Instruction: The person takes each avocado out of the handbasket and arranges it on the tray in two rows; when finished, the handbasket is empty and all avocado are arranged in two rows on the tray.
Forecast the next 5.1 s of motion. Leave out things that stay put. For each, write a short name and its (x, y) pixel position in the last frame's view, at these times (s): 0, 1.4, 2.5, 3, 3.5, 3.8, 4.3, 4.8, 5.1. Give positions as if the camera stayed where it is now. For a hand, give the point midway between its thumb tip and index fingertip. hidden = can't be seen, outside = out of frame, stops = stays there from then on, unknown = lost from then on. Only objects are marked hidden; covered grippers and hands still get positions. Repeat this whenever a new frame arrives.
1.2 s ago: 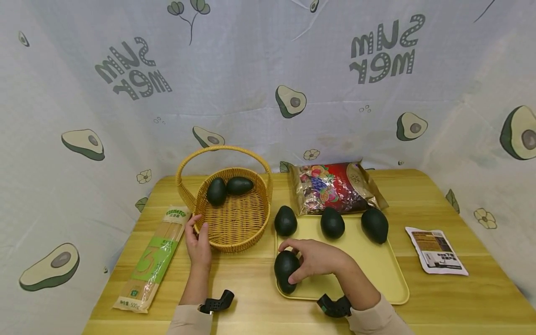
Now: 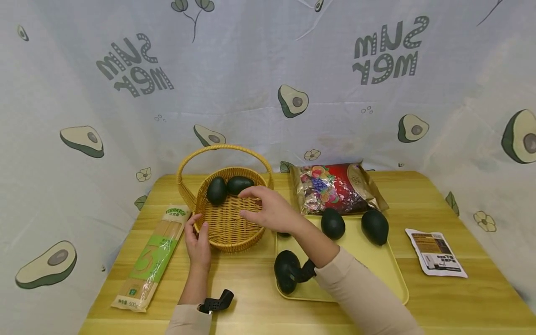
dark green avocado: (240, 185) (234, 185) (229, 190) (231, 192) (244, 200) (256, 208) (281, 219) (311, 234) (330, 247)
right hand: (248, 207) (240, 186) (238, 190) (235, 188) (249, 195) (261, 202) (287, 214) (318, 227) (335, 240)

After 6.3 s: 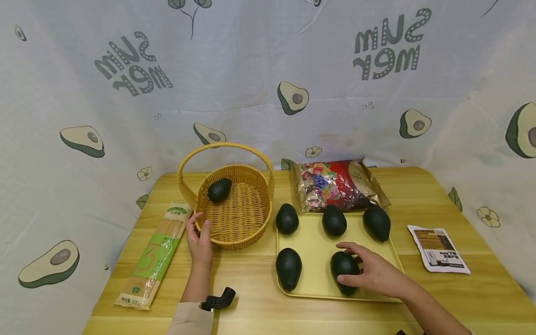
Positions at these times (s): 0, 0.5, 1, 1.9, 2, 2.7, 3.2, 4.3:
right hand: (347, 262) (346, 267) (349, 256) (273, 207) (262, 202) (229, 186) (225, 189) (218, 191)

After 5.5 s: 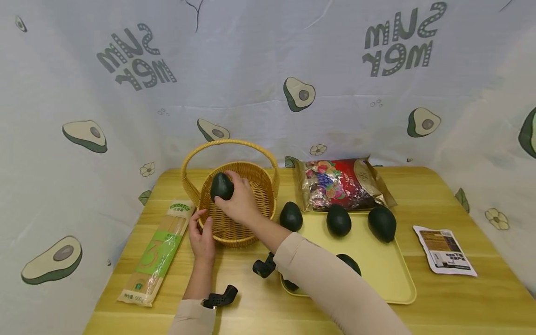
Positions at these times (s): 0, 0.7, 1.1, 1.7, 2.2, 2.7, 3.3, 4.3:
dark green avocado: (222, 188) (231, 204) (244, 211) (286, 207) (322, 208) (359, 220) (389, 253) (403, 277)
right hand: (229, 185) (235, 200) (246, 208) (291, 200) (328, 202) (367, 213) (398, 243) (412, 265)

